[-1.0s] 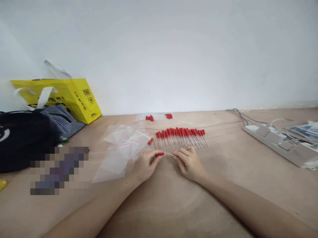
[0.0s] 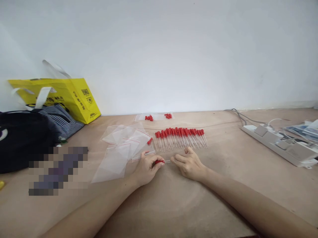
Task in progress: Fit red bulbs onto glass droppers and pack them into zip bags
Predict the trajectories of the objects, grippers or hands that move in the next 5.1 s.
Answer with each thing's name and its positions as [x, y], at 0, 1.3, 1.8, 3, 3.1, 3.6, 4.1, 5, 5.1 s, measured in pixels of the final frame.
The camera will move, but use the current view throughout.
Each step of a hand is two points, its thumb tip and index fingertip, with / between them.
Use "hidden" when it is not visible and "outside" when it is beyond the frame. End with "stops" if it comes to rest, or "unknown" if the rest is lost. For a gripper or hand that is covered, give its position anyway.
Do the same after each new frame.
red rubber bulb: [158, 162] [158, 160] [159, 159] [159, 135] [159, 135] hidden hidden hidden hidden
red rubber bulb: [150, 141] [150, 141] [150, 141] [150, 141] [150, 141] [150, 141] [150, 141] [157, 151] [159, 152]
glass dropper tube: hidden hidden hidden hidden hidden hidden [174, 142] [171, 151] [170, 152]
left hand: [162, 163]/[164, 165] [163, 161]/[164, 162] [163, 160]/[162, 163] [150, 152]/[148, 144] [150, 152]/[148, 146] [147, 153]/[148, 146] [148, 151]/[148, 146] [155, 153]/[159, 151] [156, 154]/[161, 153]
right hand: [179, 160]/[172, 161] [170, 160]/[167, 163] [170, 159]/[168, 162] [162, 140]/[162, 140] [162, 140]/[162, 140] [155, 143]/[155, 144] [179, 146]/[176, 145] [178, 154]/[173, 154] [177, 155]/[172, 155]

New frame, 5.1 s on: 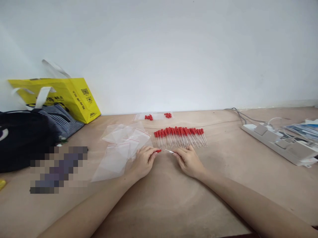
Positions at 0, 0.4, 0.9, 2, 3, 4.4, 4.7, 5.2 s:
red rubber bulb: [158, 151] [158, 152] [158, 154] hidden [159, 161] [175, 139] [174, 140] [172, 137]
glass dropper tube: [169, 151] [167, 153] [166, 154] [167, 157] [168, 160] [184, 143] [183, 144] [179, 141]
left hand: [155, 153]/[160, 152] [157, 154]/[161, 153] [159, 155]/[162, 155] [163, 157]/[166, 155] [163, 161]/[163, 164] [183, 177]/[175, 155] [171, 179]/[162, 158] [134, 195]/[127, 172]
right hand: [176, 154]/[171, 154] [173, 156]/[169, 156] [173, 158]/[168, 157] [171, 159]/[169, 163] [174, 159]/[172, 163] [187, 145]/[184, 146] [186, 146]/[184, 148] [182, 145]/[178, 141]

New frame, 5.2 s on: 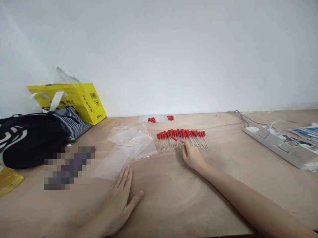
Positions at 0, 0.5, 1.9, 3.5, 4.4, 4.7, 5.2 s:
clear zip bag: [113, 164] [109, 162] [113, 157] [120, 147] [165, 162] [164, 161] [167, 162]
left hand: [138, 193]/[132, 171] [132, 162]/[132, 151] [166, 170]/[169, 159] [125, 147]/[129, 147] [175, 175]/[173, 155] [174, 174]/[171, 155] [169, 174]/[169, 153]
right hand: [184, 146]/[180, 143] [168, 141]/[168, 142] [184, 175]/[175, 162] [181, 154]/[177, 148] [184, 164]/[179, 164] [184, 183]/[173, 168] [185, 188]/[171, 172]

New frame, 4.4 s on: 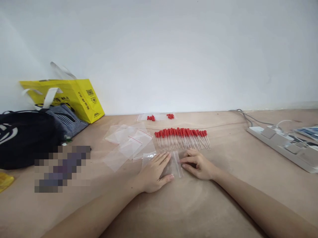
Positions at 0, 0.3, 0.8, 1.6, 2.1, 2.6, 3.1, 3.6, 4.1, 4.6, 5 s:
glass dropper with red bulb: hidden hidden hidden [186, 130] [194, 136] [184, 155] [173, 168] [173, 167] [169, 168] stops
left hand: [174, 177]/[172, 156] [173, 177]/[170, 156] [168, 177]/[168, 154] [169, 176]/[171, 157] [168, 176]/[170, 157] [172, 176]/[174, 155] [173, 175]/[174, 155] [158, 181]/[164, 163] stops
right hand: [184, 166]/[179, 166] [184, 187]/[172, 170] [185, 193]/[171, 175] [181, 129]/[184, 129] [197, 124]/[198, 126] [194, 144]/[194, 147] [181, 166]/[183, 167] [183, 163]/[183, 165] [185, 149]/[184, 149] [164, 130]/[166, 129] [175, 122]/[175, 124]

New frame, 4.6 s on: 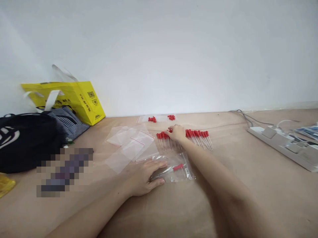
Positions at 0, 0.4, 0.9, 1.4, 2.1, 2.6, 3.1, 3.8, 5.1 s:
glass dropper with red bulb: [168, 134] [173, 133] [202, 151] [190, 156] [175, 168] [173, 169] [173, 169] [173, 168] hidden
glass dropper with red bulb: hidden hidden hidden hidden hidden hidden [165, 137] [196, 139] [172, 161]
left hand: [163, 182]/[168, 165] [163, 182]/[169, 166] [164, 180]/[168, 165] [166, 179]/[169, 163] [166, 180]/[169, 162] [166, 180]/[168, 162] [165, 180]/[167, 164] [165, 179]/[166, 162] [166, 179]/[163, 156]
right hand: [166, 131]/[168, 130] [177, 123]/[177, 125] [210, 139]/[209, 141] [200, 148]/[200, 148] [183, 167]/[183, 167] [181, 134]/[181, 135] [162, 135]/[163, 132] [200, 132]/[202, 132] [182, 158]/[177, 158]

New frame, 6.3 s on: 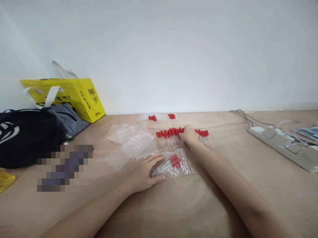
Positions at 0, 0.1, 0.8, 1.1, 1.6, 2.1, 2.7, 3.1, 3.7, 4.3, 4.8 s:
glass dropper with red bulb: [181, 133] [182, 133] [195, 152] [186, 162] [173, 168] [172, 167] [172, 167] [172, 167] [172, 167] hidden hidden
glass dropper with red bulb: hidden hidden hidden hidden hidden hidden [185, 131] [196, 133] [195, 156] [181, 167] [175, 167]
right hand: [181, 134]/[183, 131] [182, 133]/[184, 129] [197, 147]/[200, 144] [189, 160]/[192, 157] [184, 168]/[182, 167] [185, 156]/[185, 159] [182, 128]/[182, 129] [199, 121]/[199, 122] [203, 145]/[204, 148] [188, 165]/[187, 167] [185, 168]/[185, 168]

